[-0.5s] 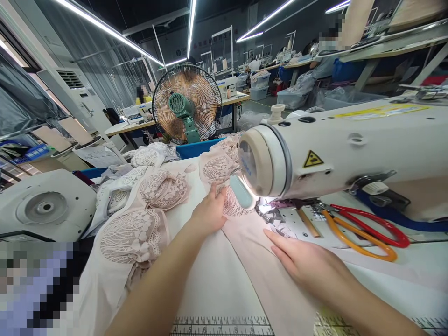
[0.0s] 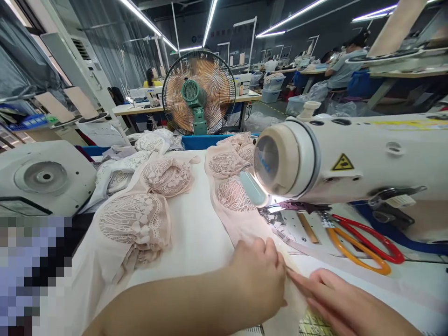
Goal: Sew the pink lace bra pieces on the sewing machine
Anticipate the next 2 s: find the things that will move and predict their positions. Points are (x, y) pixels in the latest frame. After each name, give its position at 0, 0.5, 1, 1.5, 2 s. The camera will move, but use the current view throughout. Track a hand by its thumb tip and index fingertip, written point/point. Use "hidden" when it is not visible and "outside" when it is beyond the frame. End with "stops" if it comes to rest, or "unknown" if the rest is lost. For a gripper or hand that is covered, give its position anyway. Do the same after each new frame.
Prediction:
pink lace bra: (232, 194) (230, 189) (228, 184) stops
left hand: (292, 303)/(281, 253) (282, 289)/(274, 248) (257, 259)/(267, 244) (260, 250)/(266, 248) (260, 246)/(266, 240)

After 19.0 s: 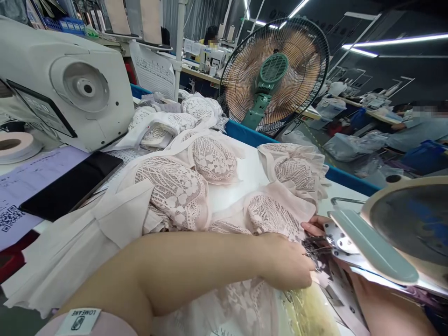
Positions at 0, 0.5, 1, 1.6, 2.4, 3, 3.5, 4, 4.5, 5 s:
pink lace bra: (255, 233) (255, 229) (255, 234) (258, 232) (267, 232) (291, 254) (285, 266) (278, 265) stops
left hand: (291, 275)/(289, 284) (301, 275)/(286, 281) (301, 282)/(293, 278) (303, 272)/(302, 264) (269, 277)/(274, 283) (319, 267)/(312, 265) (281, 258)/(309, 252) (298, 272)/(292, 257) (312, 286)/(290, 271) (322, 289)/(308, 256)

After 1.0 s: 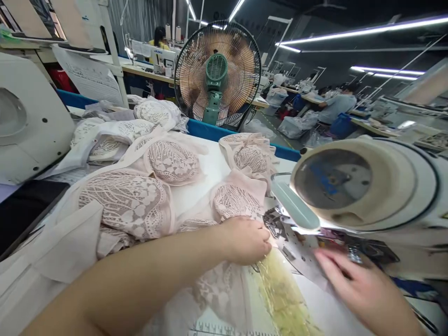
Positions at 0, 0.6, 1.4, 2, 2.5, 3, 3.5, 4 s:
pink lace bra: (224, 224) (225, 222) (228, 220) (245, 235) (248, 246) (244, 247) stops
left hand: (264, 255)/(259, 253) (263, 245)/(264, 238) (235, 261)/(240, 265) (268, 238)/(262, 239) (246, 239)/(266, 227) (260, 247)/(255, 235) (271, 255)/(256, 248) (278, 254)/(267, 230)
right hand: (317, 253)/(311, 253) (296, 294)/(291, 295) (300, 287)/(296, 293) outside/(302, 291) (294, 286)/(299, 309) (291, 284)/(267, 265) (290, 283)/(267, 263) (290, 271)/(267, 260)

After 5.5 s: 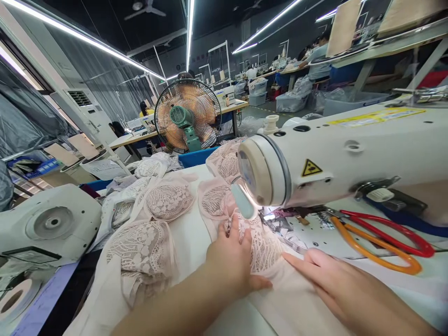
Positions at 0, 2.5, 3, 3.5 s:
pink lace bra: (242, 229) (227, 201) stops
left hand: (274, 290)/(247, 230) (284, 286)/(287, 271) (286, 288)/(275, 267) (260, 251)/(266, 246)

